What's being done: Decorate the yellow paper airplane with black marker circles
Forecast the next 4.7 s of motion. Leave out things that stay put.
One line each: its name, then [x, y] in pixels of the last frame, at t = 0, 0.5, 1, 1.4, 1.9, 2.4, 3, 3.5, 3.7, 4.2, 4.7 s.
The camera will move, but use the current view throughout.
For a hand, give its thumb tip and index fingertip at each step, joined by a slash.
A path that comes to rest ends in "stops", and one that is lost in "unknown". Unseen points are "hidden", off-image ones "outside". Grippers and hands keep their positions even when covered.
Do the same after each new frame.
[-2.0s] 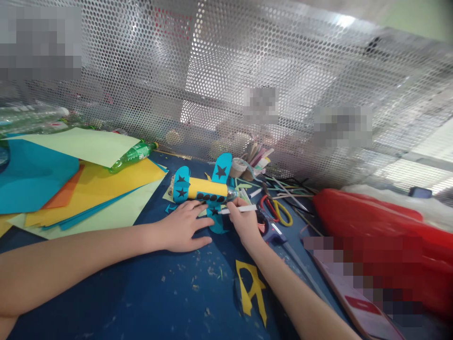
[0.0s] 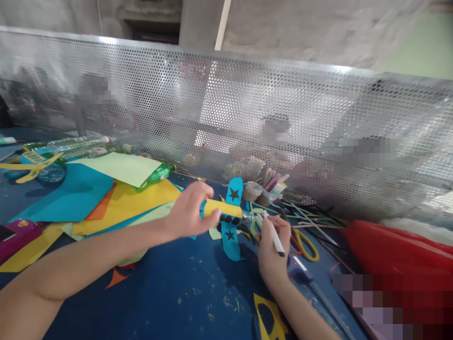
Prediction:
yellow paper airplane with blue wings: [222, 211] [222, 212] [222, 210] [221, 204] [220, 189] [220, 188] [220, 187] [149, 146] [109, 140] [98, 150] [98, 150]
white marker pen: [275, 237] [271, 235] [265, 232] [255, 234] [227, 261] [251, 223] [257, 218] [247, 218] [248, 219] [254, 215] [237, 226]
black marker cap: hidden hidden hidden hidden hidden hidden hidden hidden hidden [243, 217] [214, 225]
left hand: [216, 208]/[212, 201] [194, 213]/[195, 207] [196, 208]/[194, 190] [197, 199]/[196, 181] [203, 183]/[196, 177] [204, 183]/[197, 178] [203, 181]/[196, 176] [127, 141]/[122, 141] [95, 137]/[88, 138] [141, 149]/[131, 133] [217, 233]/[215, 223]
right hand: [265, 217]/[269, 219] [259, 218]/[261, 220] [257, 219]/[252, 218] [247, 226]/[248, 229] [213, 262]/[210, 257] [243, 227]/[240, 225] [247, 222]/[246, 218] [254, 228]/[242, 223] [255, 230]/[242, 223] [241, 219]/[244, 216] [220, 227]/[227, 227]

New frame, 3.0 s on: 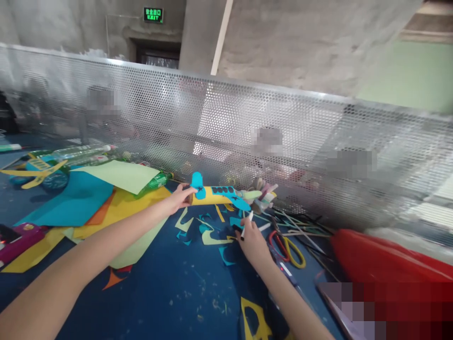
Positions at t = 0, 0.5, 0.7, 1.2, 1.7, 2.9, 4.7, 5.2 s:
yellow paper airplane with blue wings: [214, 195] [148, 156] [111, 150] [99, 160] stops
white marker pen: [247, 225] [239, 225] [240, 226] [243, 223] [225, 232] [224, 235] [264, 231] [264, 231]
black marker cap: hidden hidden hidden [235, 224] [206, 231] [204, 232] hidden hidden
left hand: [197, 190]/[191, 185] [128, 151]/[124, 151] [99, 147]/[93, 148] [141, 159]/[132, 144] [209, 239]/[207, 230] [206, 235]/[204, 230] [148, 196]/[144, 191] [133, 199]/[128, 194]
right hand: [239, 229]/[238, 226] [245, 235]/[234, 230] [246, 237]/[234, 230] [232, 226]/[235, 223] [211, 233]/[218, 234] [220, 227]/[227, 238] [216, 238]/[216, 239] [216, 237]/[215, 240]

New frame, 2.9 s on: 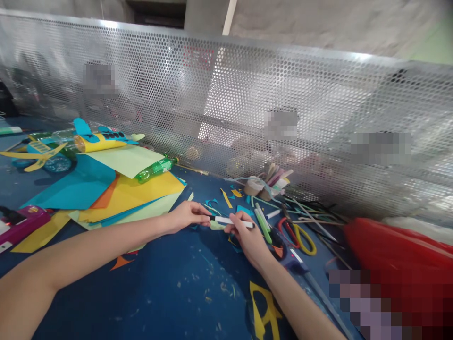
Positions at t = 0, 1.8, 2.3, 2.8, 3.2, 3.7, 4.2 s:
white marker pen: [233, 222] [276, 218] stops
blue paper sheet: [76, 186] [76, 186] [73, 189] [168, 189] [215, 225] [208, 224] hidden
left hand: [213, 221]/[211, 215] [152, 181]/[148, 175] [137, 184]/[132, 179] [186, 216]/[188, 213] [208, 236]/[199, 229] [156, 176]/[160, 166] [160, 179]/[156, 170]
right hand: [229, 213]/[235, 225] [223, 224]/[223, 225] [223, 223]/[222, 226] [223, 217]/[220, 217] [233, 211]/[231, 212] [229, 218]/[232, 211] unknown

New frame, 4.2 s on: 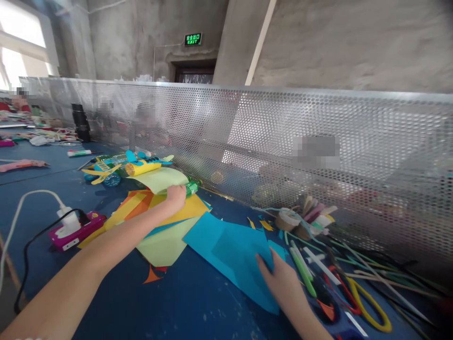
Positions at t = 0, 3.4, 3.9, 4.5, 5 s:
blue paper sheet: hidden [258, 244] [254, 259] [266, 251] [273, 254]
green plastic bottle with yellow cap: [187, 190] [317, 224] [308, 225] [297, 229] [278, 248]
left hand: [188, 200]/[185, 191] [241, 250]/[251, 241] unknown

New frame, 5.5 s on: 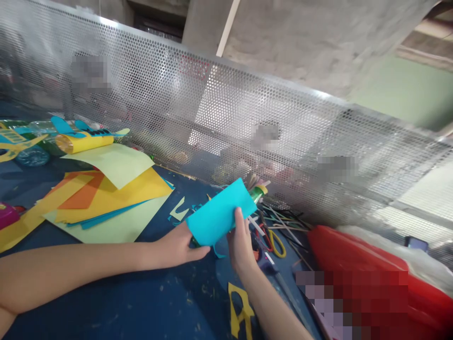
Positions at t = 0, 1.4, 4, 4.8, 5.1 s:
blue paper sheet: [219, 213] [224, 220] [213, 231] [214, 235] [214, 238]
green plastic bottle with yellow cap: [226, 214] [229, 218] [220, 220] stops
left hand: [212, 249]/[220, 220] [201, 247]/[210, 232] [210, 256]/[217, 233] [212, 264]/[217, 220] [215, 255]/[213, 208]

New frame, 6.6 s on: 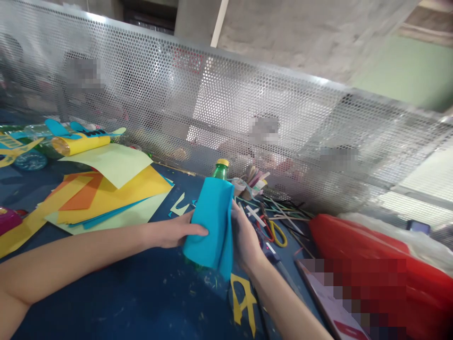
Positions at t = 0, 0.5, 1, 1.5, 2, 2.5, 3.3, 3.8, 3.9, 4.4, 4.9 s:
left hand: [211, 232]/[217, 215] [216, 237]/[217, 212] [209, 242]/[212, 212] [208, 245]/[210, 205] [209, 238]/[208, 201] [211, 236]/[214, 200] [212, 232]/[212, 202] [217, 251]/[214, 202] [217, 247]/[212, 200] [209, 224]/[208, 200] [214, 232]/[213, 206]
right hand: [228, 204]/[212, 193] [220, 206]/[220, 189] [214, 212]/[219, 191] [212, 221]/[220, 195] [220, 214]/[221, 198] [207, 220]/[221, 195] [209, 215]/[220, 194] [214, 213]/[220, 194] unknown

